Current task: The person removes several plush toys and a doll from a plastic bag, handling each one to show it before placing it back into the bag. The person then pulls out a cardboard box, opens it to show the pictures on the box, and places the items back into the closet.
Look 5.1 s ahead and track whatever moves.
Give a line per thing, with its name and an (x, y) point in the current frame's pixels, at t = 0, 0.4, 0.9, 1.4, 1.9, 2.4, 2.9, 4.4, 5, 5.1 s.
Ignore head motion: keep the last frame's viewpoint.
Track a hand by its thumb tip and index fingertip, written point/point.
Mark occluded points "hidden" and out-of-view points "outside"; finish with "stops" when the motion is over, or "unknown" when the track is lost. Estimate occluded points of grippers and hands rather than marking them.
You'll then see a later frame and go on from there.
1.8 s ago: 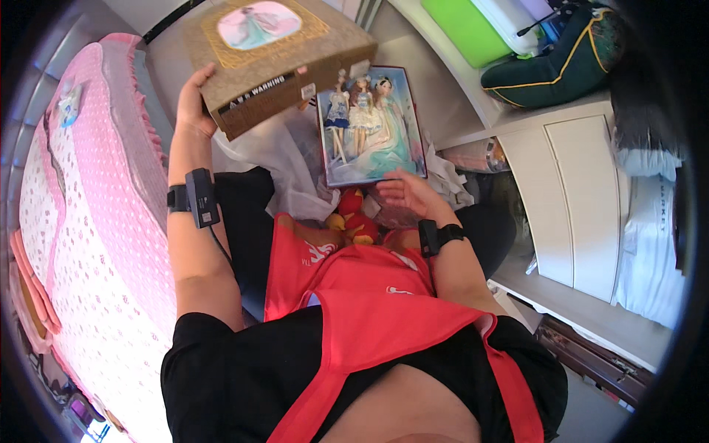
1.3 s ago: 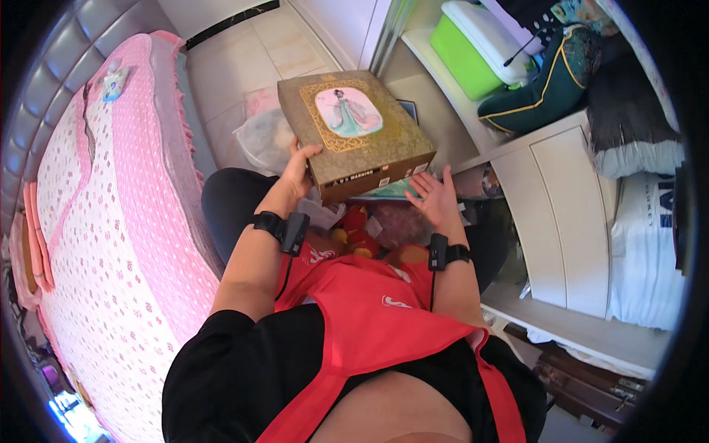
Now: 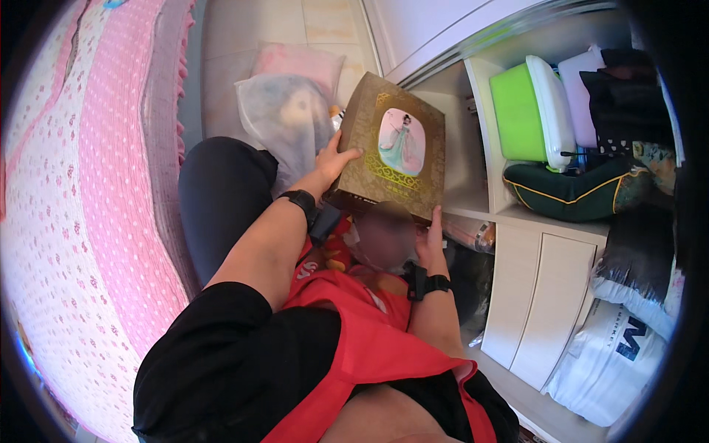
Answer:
brown cardboard box with princess picture on lid: (392, 150) (391, 154) (392, 155) (397, 155) (401, 162) (397, 156) stops
left hand: (360, 148)/(337, 130) (357, 166)/(334, 158) (359, 176)/(339, 168) (375, 173)/(355, 165) (376, 160)/(349, 161) (386, 175)/(358, 167) stops
right hand: (440, 205)/(427, 205) (436, 205)/(430, 212) (433, 216)/(421, 223) (443, 215)/(433, 218) (436, 226)/(425, 228) (484, 285)/(491, 282) (484, 294)/(496, 298) (488, 286)/(488, 301) stops

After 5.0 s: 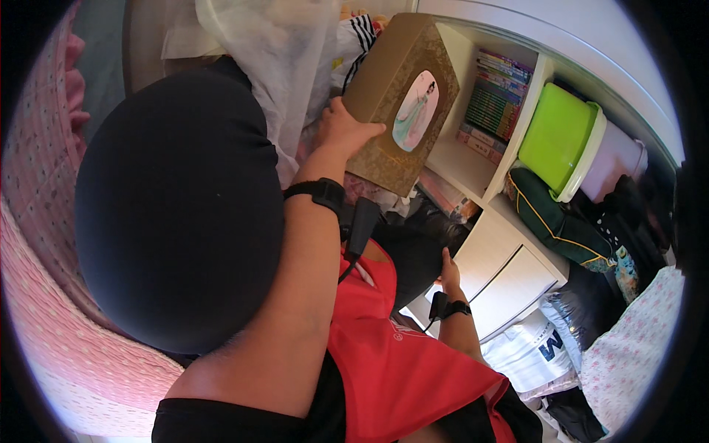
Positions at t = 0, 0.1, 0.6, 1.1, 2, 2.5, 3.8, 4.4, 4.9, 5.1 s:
brown cardboard box with princess picture on lid: (401, 104) (402, 104) (400, 103) (403, 106) (408, 109) (419, 107) (448, 146) (459, 180) (467, 154) (457, 132)
right hand: (444, 245)/(437, 253) (444, 245)/(438, 253) (447, 241)/(439, 250) (448, 241)/(442, 249) (443, 239)/(439, 241) (436, 234)/(433, 231) (431, 238)/(428, 234) stops

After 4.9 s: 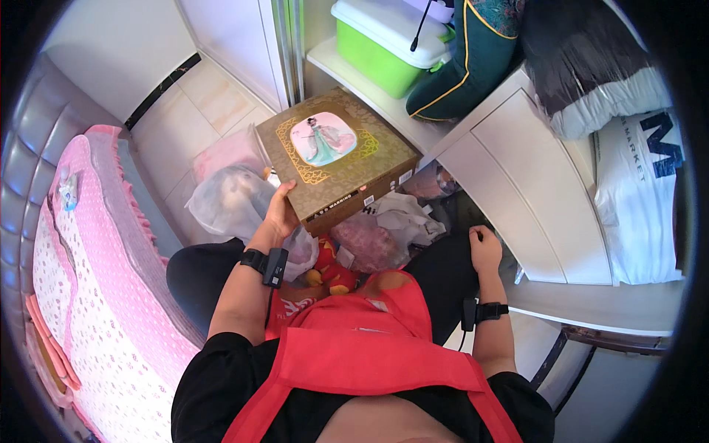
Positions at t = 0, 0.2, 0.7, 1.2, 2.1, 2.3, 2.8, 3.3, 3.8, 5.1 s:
brown cardboard box with princess picture on lid: (336, 155) (332, 151) (347, 135) (363, 118) stops
translucent white plastic bag: (235, 206) (235, 206) (235, 206) (235, 206) (235, 206) (235, 206) (235, 206) (235, 206) (241, 203) (234, 192)
red and yellow dragon plush: (330, 268) (330, 268) (330, 268) (330, 268) (330, 268) (330, 268) (330, 268) (330, 268) (330, 268) (318, 257)
plush doll in blue patterned dress: (244, 202) (244, 202) (244, 202) (244, 202) (244, 202) (244, 202) (244, 202) (244, 202) (257, 209) (242, 191)
left hand: (294, 179)/(307, 179) (298, 177)/(310, 178) (346, 165)/(344, 166) (384, 139)/(369, 147) (373, 133)/(347, 130) (374, 135)/(350, 130) (345, 181)/(338, 175) (297, 262)/(293, 242) (242, 170)/(245, 169) (204, 155)/(210, 165)
right hand: (473, 228)/(474, 227) (473, 229)/(474, 228) (478, 234)/(479, 234) (490, 241)/(488, 242) (492, 245)/(488, 244) (491, 243)/(487, 244) (476, 228)/(475, 229) (453, 215)/(455, 213) (364, 253)/(363, 244) (327, 278)/(338, 268)

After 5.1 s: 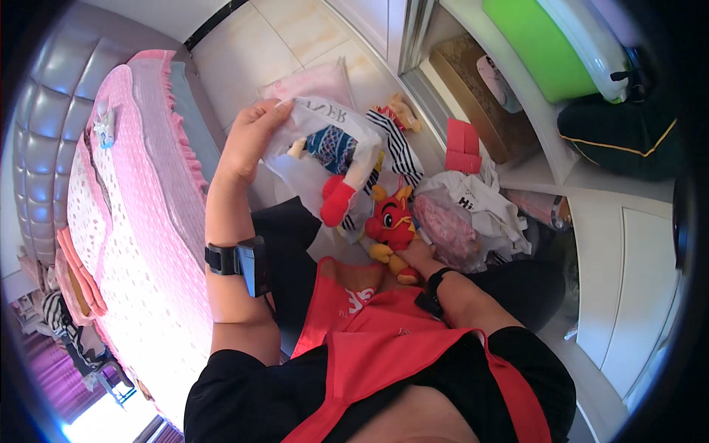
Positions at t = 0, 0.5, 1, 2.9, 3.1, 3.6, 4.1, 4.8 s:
translucent white plastic bag: (319, 150) (322, 145) (292, 139) (316, 160) (316, 152) (309, 151) (300, 173) (338, 169)
red and yellow dragon plush: (393, 230) (435, 205) (361, 241) (343, 210) (361, 195) (374, 192) (341, 196) (253, 209)
plush doll in blue patterned dress: (330, 151) (357, 155) hidden hidden hidden hidden hidden hidden
left hand: (286, 101)/(293, 115) (347, 102)/(349, 108) (388, 157)/(383, 165) (427, 205)/(430, 148) (406, 191)/(417, 144) (359, 154)/(361, 130) (408, 199)/(422, 174) (467, 245)/(487, 223)
right hand: (394, 251)/(407, 241) (447, 223)/(447, 197) (387, 197)/(376, 183) (405, 202)/(399, 187) (422, 183)/(414, 172) (427, 183)/(414, 173) unknown

